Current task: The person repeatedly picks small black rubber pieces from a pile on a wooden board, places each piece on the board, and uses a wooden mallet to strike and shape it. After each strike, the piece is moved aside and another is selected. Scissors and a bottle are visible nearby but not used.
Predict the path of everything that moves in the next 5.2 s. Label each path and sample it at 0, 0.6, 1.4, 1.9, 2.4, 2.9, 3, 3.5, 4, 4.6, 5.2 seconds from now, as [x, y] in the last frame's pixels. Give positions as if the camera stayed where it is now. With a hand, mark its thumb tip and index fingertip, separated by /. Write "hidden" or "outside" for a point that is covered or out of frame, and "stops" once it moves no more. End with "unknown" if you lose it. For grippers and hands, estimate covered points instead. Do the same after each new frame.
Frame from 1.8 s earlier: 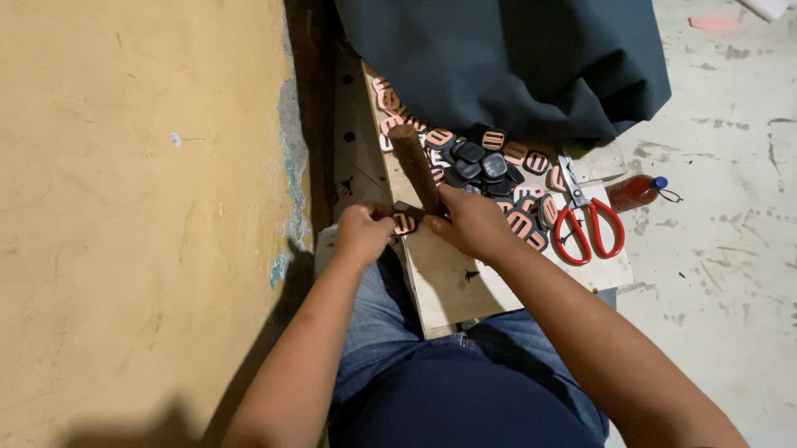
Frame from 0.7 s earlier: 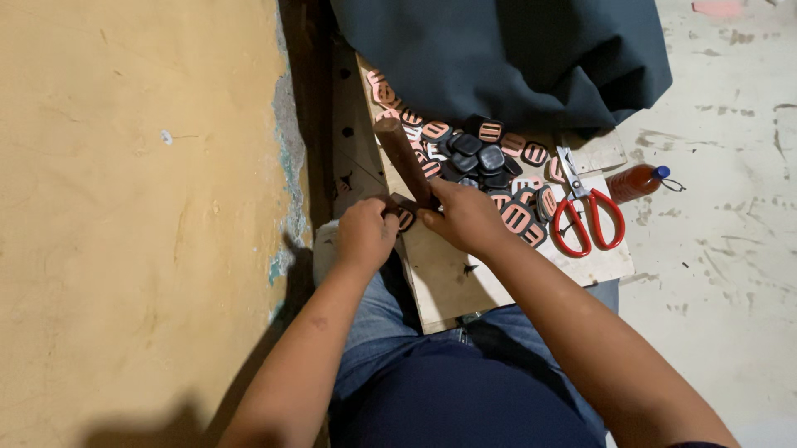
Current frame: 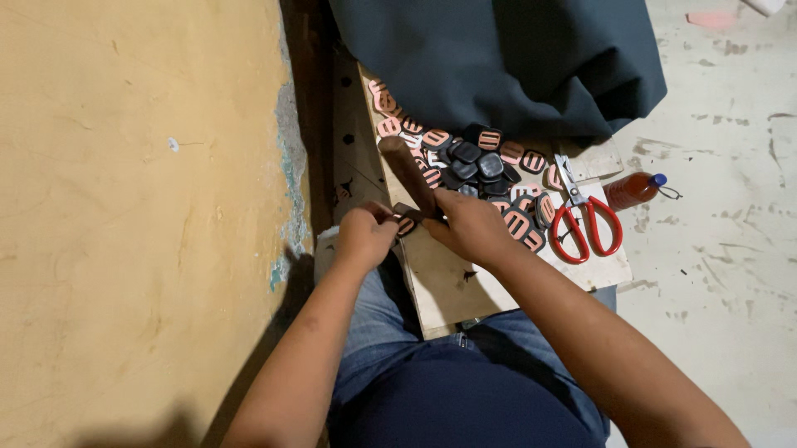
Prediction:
wooden-handled hammer: [412, 183] [420, 189] [413, 185] [418, 175] [414, 174] [416, 185] [411, 175] [406, 182] [408, 185] [492, 235] [497, 294]
left hand: [396, 219]/[393, 219] [391, 213]/[389, 213] [393, 214]/[394, 214] [392, 217]/[395, 214] [393, 219]/[394, 213] [391, 225]/[392, 220] [392, 221]/[391, 217] [397, 227]/[391, 221] [401, 227]/[391, 217] [401, 233]/[398, 216] [400, 235]/[399, 218]
right hand: [426, 225]/[435, 208] [428, 231]/[433, 215] [429, 227]/[434, 210] [419, 222]/[424, 202] [421, 223]/[426, 200] [424, 229]/[431, 209] [420, 223]/[426, 204] [426, 224]/[432, 206] [426, 229]/[437, 209] [465, 244]/[468, 230] [507, 271]/[491, 262]

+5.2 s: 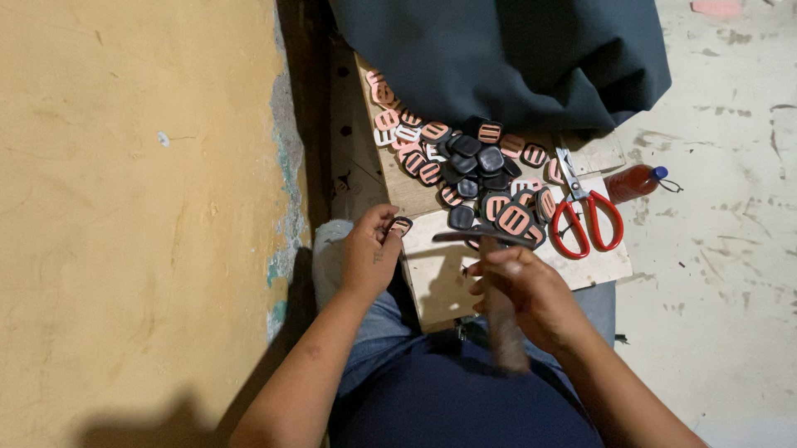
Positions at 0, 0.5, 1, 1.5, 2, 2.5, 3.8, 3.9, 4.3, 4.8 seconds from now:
wooden-handled hammer: [496, 289] [470, 258] [430, 227] [433, 229] [433, 235] [434, 222] [432, 223] [436, 225] [434, 228] [456, 248]
right hand: [506, 266]/[489, 256] [463, 282]/[460, 248] [425, 246]/[442, 235] [427, 249]/[446, 240] [425, 253]/[444, 251] [424, 245]/[446, 248] [422, 244]/[437, 240] [425, 239]/[440, 235] [424, 247]/[445, 243] [444, 269]/[445, 265]

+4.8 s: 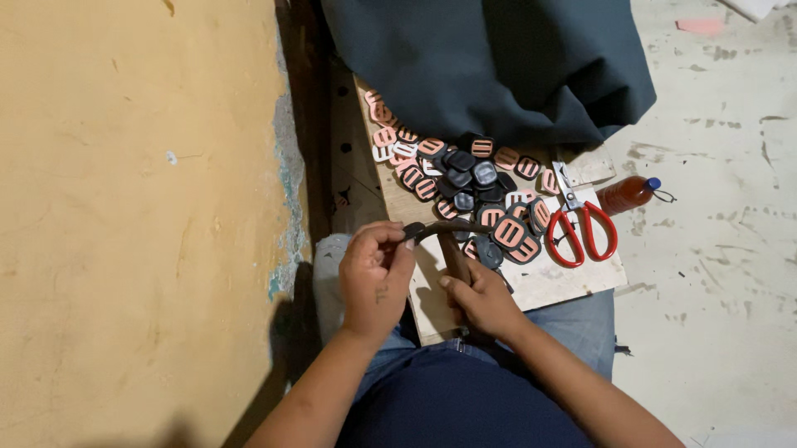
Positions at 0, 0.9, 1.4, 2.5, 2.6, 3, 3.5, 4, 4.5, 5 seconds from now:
wooden-handled hammer: [455, 260] [455, 263] [456, 259] [448, 263] [441, 273] [480, 317] [485, 324] [512, 326] [495, 276] [406, 157]
black-covered pink buckle: [412, 233] [412, 239] [446, 173] hidden hidden hidden hidden hidden hidden hidden
pink buckle on black rubber patch: [508, 233] [508, 233] [508, 233] [508, 233] [508, 233] [508, 233] [504, 232] [398, 232] [396, 227] [401, 224]
left hand: [407, 244]/[401, 235] [405, 239]/[401, 228] [439, 174]/[440, 162] [426, 283]/[427, 271] [425, 275]/[426, 262] [459, 255]/[461, 247] [504, 240]/[503, 219] [394, 233]/[392, 225] [392, 223]/[394, 216] [391, 221]/[388, 216]
right hand: [443, 280]/[445, 277] [442, 283]/[446, 282] [442, 280]/[447, 279] [439, 281]/[438, 283] [432, 287]/[433, 292] [476, 321]/[473, 339] [479, 320]/[476, 341] [541, 363]/[536, 325] [473, 293]/[477, 280] [411, 204]/[420, 182]

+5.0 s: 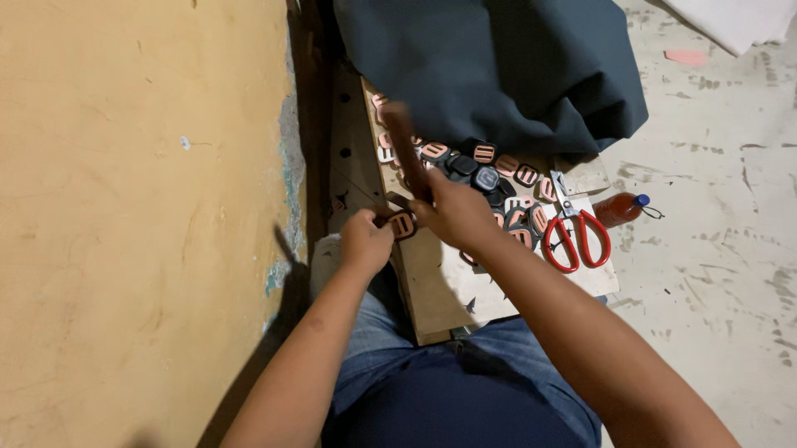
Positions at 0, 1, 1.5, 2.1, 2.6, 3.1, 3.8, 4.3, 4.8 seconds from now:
wooden-handled hammer: [410, 159] [386, 174] [391, 179] [380, 185] [387, 182] [395, 181] [401, 181] [394, 178] [428, 176]
right hand: [412, 205]/[422, 184] [410, 217]/[421, 200] [412, 219]/[424, 205] [407, 220]/[418, 205] [409, 224]/[417, 208] [410, 223]/[420, 208] [419, 226]/[428, 208] [413, 220]/[424, 204] [419, 225]/[428, 207]

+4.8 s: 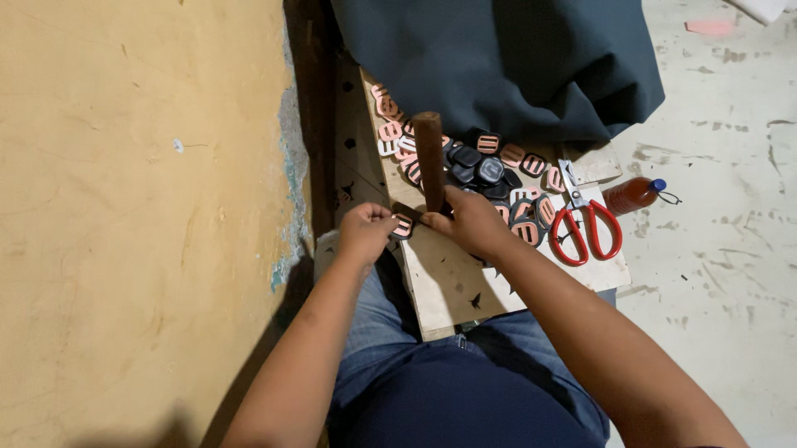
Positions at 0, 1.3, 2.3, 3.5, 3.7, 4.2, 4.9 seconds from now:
wooden-handled hammer: [431, 168] [412, 177] [408, 181] [405, 184] [404, 170] [406, 172] [419, 187]

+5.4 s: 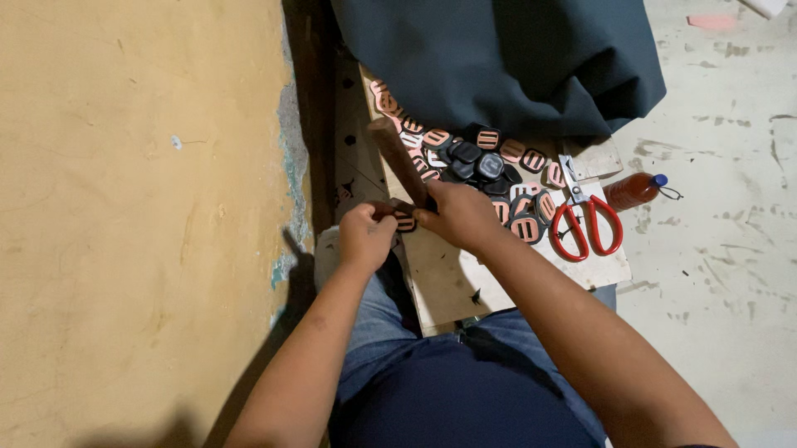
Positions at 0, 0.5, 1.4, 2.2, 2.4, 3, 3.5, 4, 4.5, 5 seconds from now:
wooden-handled hammer: [402, 169] [417, 184] [395, 168] [401, 181] [413, 179] [387, 180] [375, 185] [524, 228] [524, 309] [509, 250]
left hand: [393, 215]/[393, 210] [388, 209]/[389, 207] [394, 221]/[388, 219] [393, 223]/[390, 219] [391, 221]/[392, 221] [400, 223]/[392, 224] [400, 228]/[391, 227] [403, 229]/[392, 216] [399, 233]/[400, 220] [401, 226]/[393, 217]
right hand: [418, 216]/[429, 202] [424, 226]/[430, 210] [421, 216]/[430, 200] [425, 224]/[434, 209] [427, 223]/[436, 208] [425, 219]/[432, 205] [416, 216]/[423, 201] [480, 244]/[482, 231] [513, 288]/[488, 264] [507, 255]/[484, 207]

